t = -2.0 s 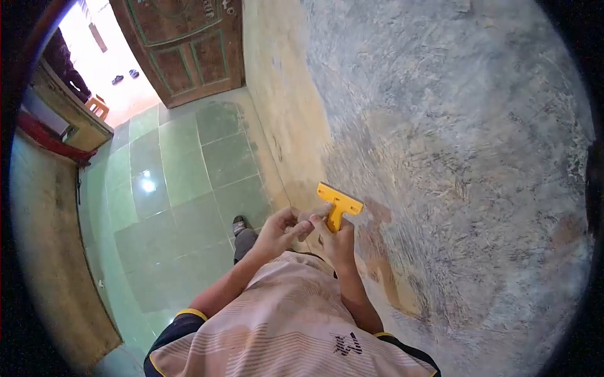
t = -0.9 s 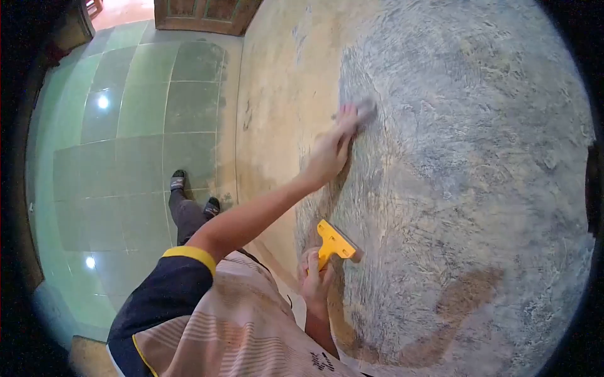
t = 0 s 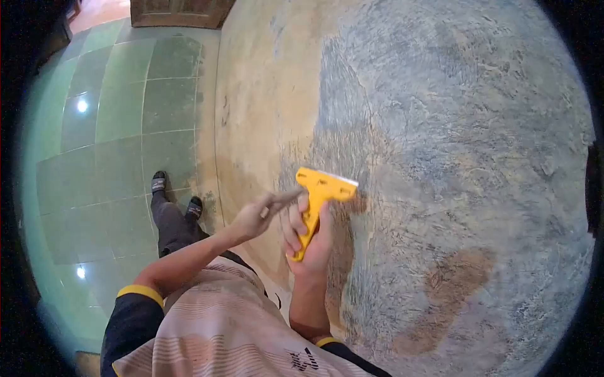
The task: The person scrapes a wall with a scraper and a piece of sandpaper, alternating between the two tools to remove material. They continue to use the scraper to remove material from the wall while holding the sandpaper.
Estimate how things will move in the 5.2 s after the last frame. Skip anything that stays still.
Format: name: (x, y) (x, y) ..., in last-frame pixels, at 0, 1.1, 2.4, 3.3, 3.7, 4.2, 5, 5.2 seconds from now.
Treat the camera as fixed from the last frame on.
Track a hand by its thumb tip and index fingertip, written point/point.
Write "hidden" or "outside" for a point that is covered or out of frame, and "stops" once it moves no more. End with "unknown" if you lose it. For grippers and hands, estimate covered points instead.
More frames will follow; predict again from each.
yellow scraper: (320, 196) (339, 183) (342, 189) (344, 173) (344, 180) (344, 176) (347, 187) (335, 178)
piece of sandpaper: (286, 197) (348, 205) (357, 196) (354, 183) (350, 195) (354, 186) (354, 203) (347, 185)
left hand: (280, 217)/(288, 203) (338, 222)/(328, 202) (350, 210)/(355, 170) (346, 203)/(350, 167) (339, 208)/(343, 183) (349, 203)/(353, 163) (347, 219)/(360, 177) (341, 201)/(353, 167)
right hand: (330, 202)/(304, 208) (344, 202)/(331, 179) (350, 203)/(338, 189) (348, 190)/(334, 182) (352, 198)/(337, 192) (356, 199)/(337, 181) (356, 202)/(342, 194) (341, 187)/(330, 174)

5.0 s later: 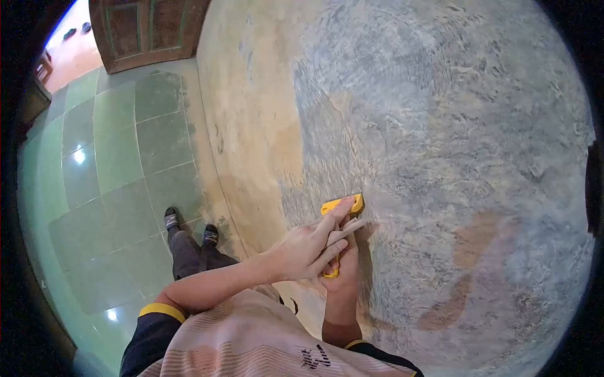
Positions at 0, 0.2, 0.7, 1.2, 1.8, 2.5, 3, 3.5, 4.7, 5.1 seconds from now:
yellow scraper: (340, 212) (329, 203) (324, 200) (330, 216) (323, 206) (324, 205) (323, 198) (333, 216) (320, 177) (327, 194)
piece of sandpaper: (347, 229) (337, 215) (334, 205) (336, 224) (337, 219) (337, 215) (336, 203) (348, 242) (330, 188) (338, 211)
left hand: (343, 245)/(349, 204) (334, 231)/(340, 195) (329, 222)/(330, 194) (332, 237)/(339, 206) (330, 233)/(334, 193) (333, 226)/(334, 184) (333, 219)/(334, 181) (340, 252)/(341, 206) (327, 205)/(321, 193) (331, 217)/(331, 182)
right hand: (351, 223)/(336, 220) (336, 210)/(324, 200) (333, 211)/(316, 206) (339, 220)/(324, 215) (339, 218)/(325, 212) (334, 212)/(321, 198) (326, 219)/(315, 204) (338, 228)/(324, 219) (330, 185)/(310, 171) (337, 192)/(321, 177)

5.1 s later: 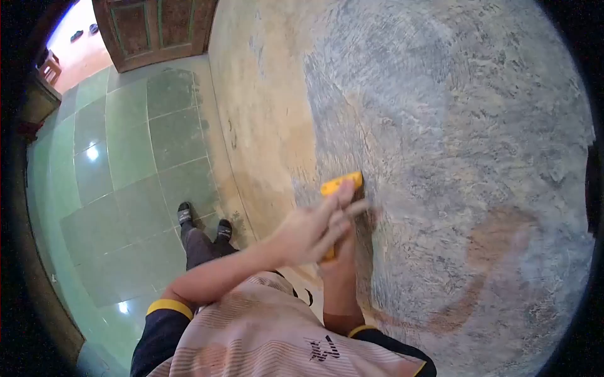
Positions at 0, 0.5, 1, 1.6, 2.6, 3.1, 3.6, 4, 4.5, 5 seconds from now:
yellow scraper: (340, 192) (337, 178) (339, 195) (327, 191) (330, 197) (317, 179) (323, 192) (317, 183) (324, 194) (315, 181)
piece of sandpaper: (350, 211) (347, 193) (349, 212) (332, 200) (330, 206) (316, 176) (326, 196) (315, 181) (326, 197) (321, 184)
left hand: (343, 217)/(344, 180) (341, 214)/(339, 177) (339, 218)/(340, 186) (328, 205)/(321, 194) (328, 213)/(329, 192) (316, 193)/(314, 184) (317, 201)/(320, 187) (314, 195)/(318, 180) (319, 203)/(319, 191) (319, 201)/(317, 175)
right hand: (350, 191)/(334, 174) (351, 195)/(338, 178) (348, 196)/(335, 186) (336, 189)/(320, 180) (338, 199)/(323, 185) (324, 186)/(310, 187) (329, 187)/(315, 179) (323, 188)/(309, 178) (328, 193)/(316, 199) (326, 185)/(312, 175)

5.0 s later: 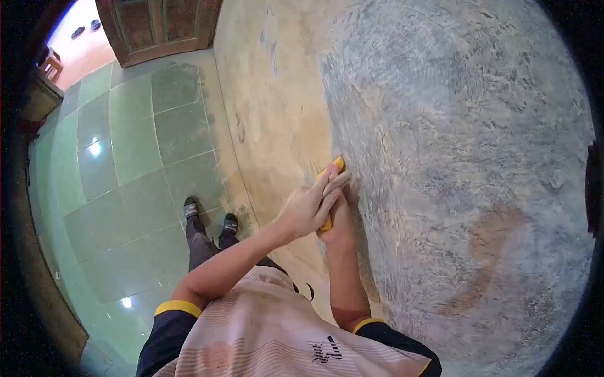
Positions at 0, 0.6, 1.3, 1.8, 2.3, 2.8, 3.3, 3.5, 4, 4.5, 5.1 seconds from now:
yellow scraper: (330, 178) (330, 174) (342, 183) (343, 203) (335, 201) (323, 253) (276, 275) (266, 290) (265, 296) (276, 315) (341, 329)
piece of sandpaper: (338, 182) (333, 175) (349, 188) (343, 200) (335, 190) (281, 264) (249, 274) (234, 285) (226, 217) (328, 291) (362, 285)
left hand: (337, 198)/(334, 172) (334, 192)/(333, 176) (345, 206)/(343, 178) (343, 210)/(350, 190) (334, 206)/(335, 190) (282, 271)/(283, 262) (249, 286)/(240, 277) (233, 294)/(227, 287) (228, 221)/(224, 216) (318, 290)/(338, 286) (343, 288)/(360, 285)
right hand: (342, 182)/(327, 172) (338, 182)/(325, 180) (352, 195)/(338, 190) (348, 200)/(338, 203) (338, 197)/(327, 209) (306, 257)/(306, 269) (254, 281)/(266, 286) (238, 293)/(254, 300) (246, 294)/(252, 307) (261, 313)/(259, 324) (345, 333)/(328, 330)

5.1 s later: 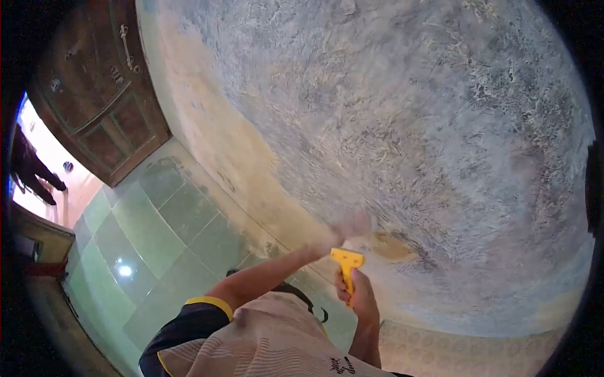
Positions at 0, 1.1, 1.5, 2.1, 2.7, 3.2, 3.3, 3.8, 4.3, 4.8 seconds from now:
yellow scraper: (347, 266) (336, 200) (340, 199) (339, 203) (336, 191) (333, 190) (331, 187) (327, 194) (313, 176) (306, 171)
piece of sandpaper: (356, 224) (316, 208) (318, 212) (319, 219) (317, 208) (315, 205) (313, 201) (311, 209) (293, 188) (286, 183)
left hand: (341, 236)/(354, 225) (313, 224)/(338, 195) (321, 228)/(344, 198) (324, 231)/(344, 201) (320, 219)/(337, 186) (322, 219)/(336, 184) (322, 218)/(336, 183) (315, 221)/(332, 188) (301, 205)/(313, 173) (297, 202)/(309, 170)
right hand: (352, 267)/(338, 273) (341, 199)/(330, 207) (348, 201)/(337, 211) (347, 203)/(338, 216) (341, 187)/(333, 201) (340, 188)/(329, 197) (340, 188)/(329, 196) (336, 191)/(327, 201) (317, 177)/(310, 182) (311, 171)/(303, 178)

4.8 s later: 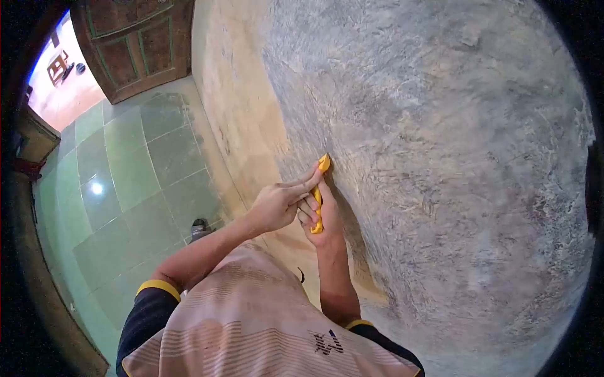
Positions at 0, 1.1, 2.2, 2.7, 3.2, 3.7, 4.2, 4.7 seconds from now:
yellow scraper: (318, 180) (321, 193) (323, 187) (319, 180) (319, 179) (322, 186) (328, 187) (337, 194)
piece of sandpaper: (292, 184) (297, 196) (297, 187) (293, 181) (293, 181) (296, 186) (301, 189) (308, 197)
left hand: (295, 210)/(322, 181) (294, 208)/(326, 185) (294, 205)/(325, 182) (294, 205)/(324, 175) (293, 203)/(325, 176) (296, 207)/(327, 181) (301, 211)/(333, 183) (303, 209)/(334, 185)
right hand: (323, 182)/(313, 186) (328, 187)/(317, 196) (330, 183)/(318, 196) (325, 174)/(315, 189) (327, 183)/(314, 188) (329, 188)/(317, 187) (336, 190)/(324, 192) (340, 188)/(329, 180)

